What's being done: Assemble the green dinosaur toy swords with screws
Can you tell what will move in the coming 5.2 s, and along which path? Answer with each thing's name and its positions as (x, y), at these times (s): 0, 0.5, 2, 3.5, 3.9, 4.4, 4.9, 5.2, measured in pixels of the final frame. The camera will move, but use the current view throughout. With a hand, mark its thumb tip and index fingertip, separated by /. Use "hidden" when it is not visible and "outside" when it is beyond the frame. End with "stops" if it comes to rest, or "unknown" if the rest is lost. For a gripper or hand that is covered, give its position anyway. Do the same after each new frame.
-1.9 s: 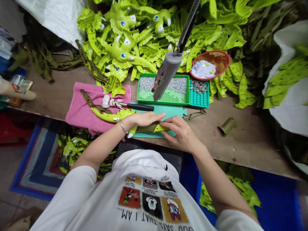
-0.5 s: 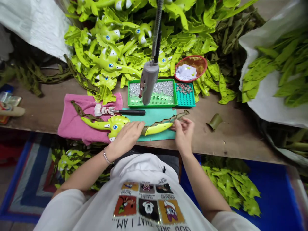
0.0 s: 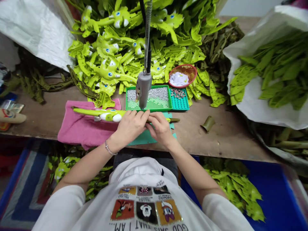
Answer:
green dinosaur toy sword: (119, 116) (119, 114) (140, 129) (136, 127) stops
left hand: (143, 124)/(147, 112) (149, 123)/(147, 115) (137, 145)/(137, 124) (159, 109)/(158, 106) (144, 122)/(147, 121) (129, 135)/(135, 131) (128, 140)/(133, 134) (128, 139)/(133, 133)
right hand: (147, 122)/(141, 119) (161, 123)/(163, 112) (187, 117)/(178, 113) (160, 93)/(156, 93) (148, 128)/(143, 128) (151, 127)/(151, 125) (150, 126)/(148, 121) (149, 126)/(146, 123)

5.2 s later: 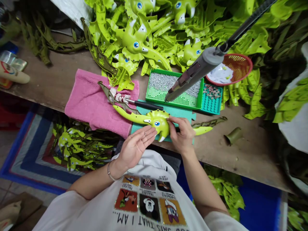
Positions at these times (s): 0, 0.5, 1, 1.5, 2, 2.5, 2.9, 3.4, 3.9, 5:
pinch of small silver screws: (142, 138) (143, 136) (139, 135) (135, 136) (136, 138) (135, 138) hidden hidden hidden hidden
left hand: (144, 132)/(151, 127) (143, 129)/(151, 125) (137, 129)/(144, 122) (134, 128)/(142, 121) (137, 132)/(141, 125) (131, 131)/(141, 126) (133, 130)/(138, 124) (119, 127)/(127, 118) (110, 124)/(117, 113) (109, 113)/(112, 110)
right hand: (170, 122)/(168, 118) (161, 130)/(160, 124) (151, 127)/(154, 125) (147, 132)/(144, 131) (153, 137)/(151, 138) (151, 138)/(148, 137) (137, 132)/(136, 134) (137, 118)/(135, 119) (118, 125)/(118, 125) (119, 112)/(117, 110)

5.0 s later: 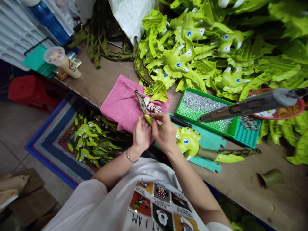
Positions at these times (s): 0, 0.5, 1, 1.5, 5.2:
green dinosaur toy sword: (189, 141) (190, 143) (173, 141) (184, 136) (196, 144)
grey electric screwdriver: (248, 106) (249, 105) (198, 98) (180, 107) outside
left hand: (141, 117)/(146, 115) (170, 129)/(159, 119) (166, 126)/(157, 120) (166, 127)/(158, 123) (162, 132)/(152, 123)
right hand: (156, 120)/(156, 118) (214, 119)/(236, 106) (164, 103)/(168, 94) (151, 108)/(155, 102) (232, 144)/(243, 137)

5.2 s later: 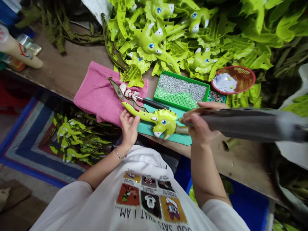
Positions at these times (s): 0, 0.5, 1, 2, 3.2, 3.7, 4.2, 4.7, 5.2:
green dinosaur toy sword: (167, 122) (165, 118) (162, 115) (161, 119) (160, 116) (153, 114) (147, 109) (144, 110) (143, 111)
grey electric screwdriver: (241, 124) (209, 130) (188, 134) (231, 87) hidden (248, 96) (235, 91) (245, 124) (201, 114)
left hand: (139, 118)/(129, 111) (161, 133)/(156, 127) (158, 130)/(156, 128) (157, 136)/(159, 106) (167, 128)/(168, 108) (162, 129)/(165, 108) (159, 124)/(162, 117) (166, 128)/(168, 119) (165, 125)/(167, 119)

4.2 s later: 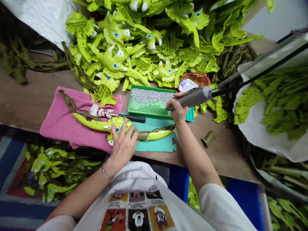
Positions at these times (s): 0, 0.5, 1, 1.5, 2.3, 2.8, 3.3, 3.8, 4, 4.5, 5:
green dinosaur toy sword: (123, 126) (121, 127) (121, 128) (120, 128) (121, 128) (121, 128) (116, 127) (113, 127) stops
grey electric screwdriver: (192, 99) (193, 134) (167, 126) (201, 103) (200, 132) (184, 142) (197, 129) (191, 96) (188, 95) (203, 142) (186, 134)
left hand: (138, 139)/(140, 131) (146, 140)/(146, 131) (144, 139)/(145, 132) (148, 139)/(146, 131) (149, 139)/(145, 132) (150, 138)/(145, 132) (144, 139)/(141, 132) (145, 138)/(144, 130) (146, 138)/(143, 127) (149, 138)/(153, 133) (148, 138)/(153, 133)
right hand: (171, 98)/(175, 96) (163, 131)/(167, 122) (144, 133)/(148, 130) (180, 99)/(181, 103) (173, 125)/(177, 117) (157, 139)/(160, 133) (170, 122)/(173, 111) (172, 96)/(174, 98) (169, 95)/(173, 94) (175, 133)/(179, 127) (160, 135)/(164, 132)

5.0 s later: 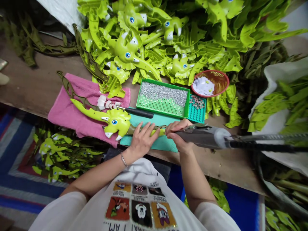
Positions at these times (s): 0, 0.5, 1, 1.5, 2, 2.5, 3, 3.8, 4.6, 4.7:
green dinosaur toy sword: (119, 122) (115, 121) (116, 129) (81, 157) (97, 146) (97, 146) (98, 148) (83, 161) (70, 124) (75, 119)
grey electric screwdriver: (202, 137) (200, 104) (195, 93) (170, 94) stops
cloth-wrapped hammer with black handle: (125, 108) (125, 108) (125, 108) (127, 114) (132, 108) (112, 144) (102, 139) (104, 114) (118, 113) (118, 113)
left hand: (154, 135)/(159, 130) (132, 132)/(142, 122) (95, 118)/(109, 113) (71, 170)/(50, 160) (96, 156)/(85, 142) (94, 160)/(82, 144) (94, 162)/(84, 146) (77, 177)/(66, 158) (88, 140)/(97, 127) (94, 136)/(104, 124)
right hand: (169, 133)/(174, 131) (173, 108)/(179, 99) (176, 103)/(204, 91) (124, 126)/(119, 120) (122, 114)/(119, 104) (105, 146)/(95, 136) (102, 138)/(90, 124) (104, 112)/(99, 99) (152, 121)/(144, 121) (173, 112)/(165, 109)

